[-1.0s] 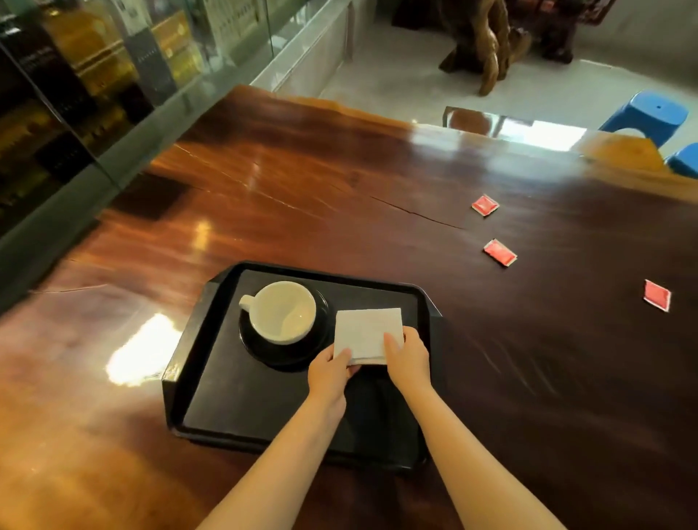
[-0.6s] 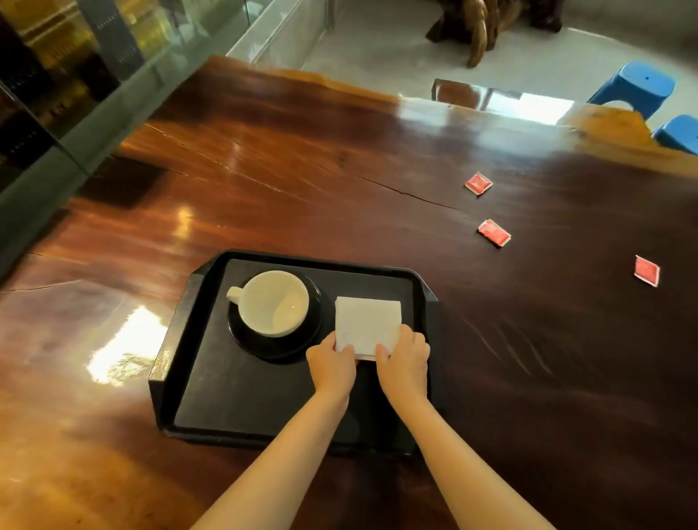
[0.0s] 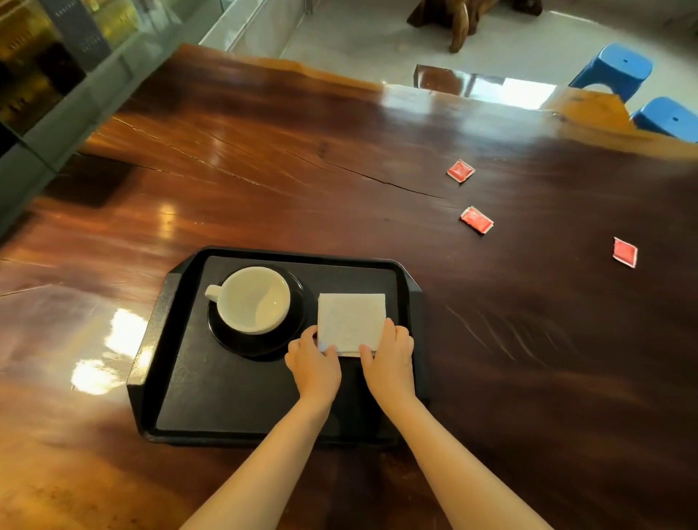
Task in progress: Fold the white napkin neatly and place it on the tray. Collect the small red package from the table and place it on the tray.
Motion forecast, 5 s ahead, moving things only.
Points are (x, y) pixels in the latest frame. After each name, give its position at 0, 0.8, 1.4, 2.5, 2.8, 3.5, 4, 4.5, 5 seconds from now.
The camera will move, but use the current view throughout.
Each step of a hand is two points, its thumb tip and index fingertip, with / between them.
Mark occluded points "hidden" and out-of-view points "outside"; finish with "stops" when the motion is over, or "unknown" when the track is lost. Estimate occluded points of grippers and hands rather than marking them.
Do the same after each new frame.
small red packet: (477, 220) (477, 220) (477, 220) (500, 238) (506, 240) (497, 242) (487, 256) stops
small red packet: (625, 252) (625, 252) (625, 252) (527, 250) (497, 255) (470, 254) (470, 253) hidden hidden
small red packet: (460, 170) (460, 170) (460, 170) (460, 170) (460, 170) (460, 170) (460, 170) (460, 170) (467, 199)
left hand: (331, 345)/(314, 326) (461, 325)/(466, 312) (506, 250)/(491, 234) (497, 242)/(491, 232) (486, 251)/(489, 249) (463, 252)/(461, 242) (461, 245)/(470, 244) (471, 253)/(474, 242) (473, 255)/(469, 242)
right hand: (364, 339)/(384, 316) (513, 340)/(511, 316) (622, 274)/(632, 273) (528, 249)/(524, 243) (517, 244)/(512, 241) (502, 245)/(500, 239) (495, 247)/(488, 242) (470, 187)/(477, 169) (472, 205)/(469, 200)

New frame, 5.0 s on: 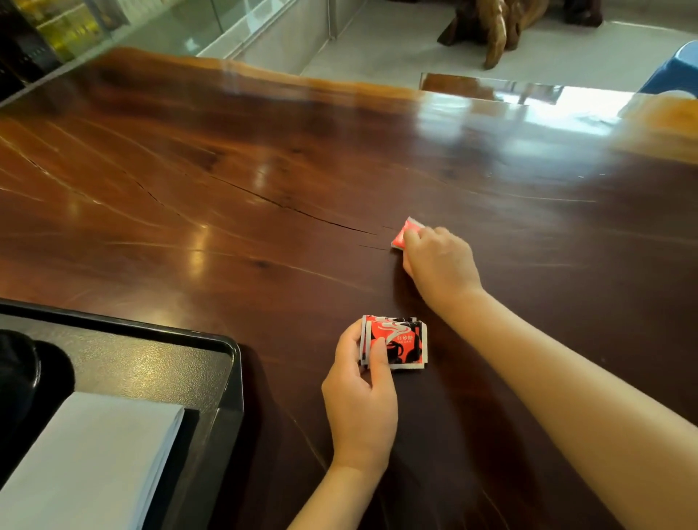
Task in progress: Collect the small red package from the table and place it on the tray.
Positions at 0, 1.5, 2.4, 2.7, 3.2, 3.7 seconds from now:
small red packet: (409, 235) outside outside outside outside outside
left hand: (379, 338)/(372, 314) outside outside outside outside outside
right hand: (411, 245)/(409, 236) outside outside outside/(10, 528) outside outside

